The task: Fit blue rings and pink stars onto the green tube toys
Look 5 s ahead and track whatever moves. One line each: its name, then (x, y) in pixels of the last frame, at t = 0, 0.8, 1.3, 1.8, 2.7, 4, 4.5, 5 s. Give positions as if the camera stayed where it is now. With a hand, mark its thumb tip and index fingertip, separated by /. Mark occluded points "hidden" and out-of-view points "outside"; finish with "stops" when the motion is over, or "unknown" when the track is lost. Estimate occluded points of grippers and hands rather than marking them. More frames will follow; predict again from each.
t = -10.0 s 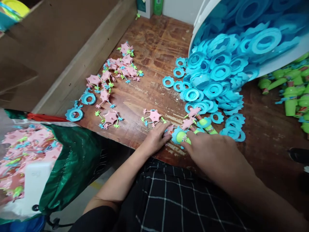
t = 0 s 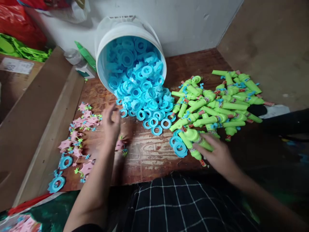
green tube toy: (200, 140) (190, 143) (164, 161) (158, 155) (166, 157) stops
blue ring: hidden (159, 136) (156, 152) (153, 151) (160, 154) (160, 150) stops
pink star: (120, 145) (120, 145) (120, 145) (120, 144) (148, 150) hidden hidden hidden
green tube toy: hidden hidden (185, 140) (185, 140) (185, 140) (180, 134) (199, 131) (162, 153)
blue ring: hidden hidden hidden hidden hidden (146, 127) (141, 129) (149, 149)
left hand: (122, 114)/(118, 106) (161, 138)/(157, 138) (151, 150)/(147, 142) (123, 146)/(117, 137) (149, 152)/(148, 143) (152, 132)/(149, 128) (148, 128)/(144, 135) (138, 142)/(135, 131)
right hand: (195, 140)/(194, 134) (189, 149)/(189, 136) (164, 164)/(161, 152) (157, 157)/(156, 151) (165, 158)/(163, 150) (172, 145)/(173, 138) (186, 139)/(190, 127) (157, 162)/(155, 144)

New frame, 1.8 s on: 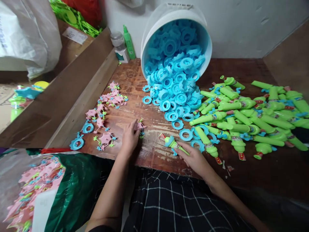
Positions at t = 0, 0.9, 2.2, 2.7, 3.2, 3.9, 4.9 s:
green tube toy: (177, 146) (184, 150) (186, 149) stops
blue ring: (170, 142) (177, 147) (179, 142) stops
pink star: (139, 126) (164, 140) hidden hidden hidden (170, 126) (170, 126)
green tube toy: (207, 142) (207, 142) (203, 134) (233, 133) (180, 146) (174, 142) (181, 150)
blue ring: hidden hidden (169, 117) (168, 115) (172, 136) (163, 137) (169, 146)
pink star: (105, 138) (105, 138) (105, 138) (105, 138) (105, 138) (137, 138) (158, 139)
left hand: (141, 129)/(138, 119) (165, 142)/(166, 133) (175, 123)/(172, 119) (176, 115)/(170, 121) (167, 123)/(162, 115) (138, 140)/(136, 132) (160, 142)/(162, 132)
right hand: (175, 148)/(173, 143) (183, 152)/(181, 144) (194, 141)/(195, 135) (221, 134)/(229, 123) (177, 151)/(177, 134) (171, 145)/(167, 135) (178, 151)/(175, 143)

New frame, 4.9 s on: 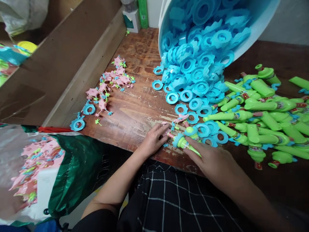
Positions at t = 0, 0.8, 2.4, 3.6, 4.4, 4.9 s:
blue ring: (178, 140) (186, 141) hidden hidden hidden hidden
pink star: (167, 132) (172, 129) hidden hidden hidden hidden
green tube toy: hidden hidden hidden (188, 159) (182, 145) (184, 145)
blue ring: hidden hidden (203, 122) (179, 146) (174, 139) (176, 140)
pink star: hidden hidden hidden hidden (145, 118) (161, 131)
left hand: (168, 135)/(172, 124) (164, 117)/(171, 110) (204, 142)/(207, 137) (184, 138)/(171, 112) (150, 123)/(151, 114) (161, 132)/(162, 123)
right hand: (188, 149)/(185, 139) (201, 150)/(194, 134) unknown

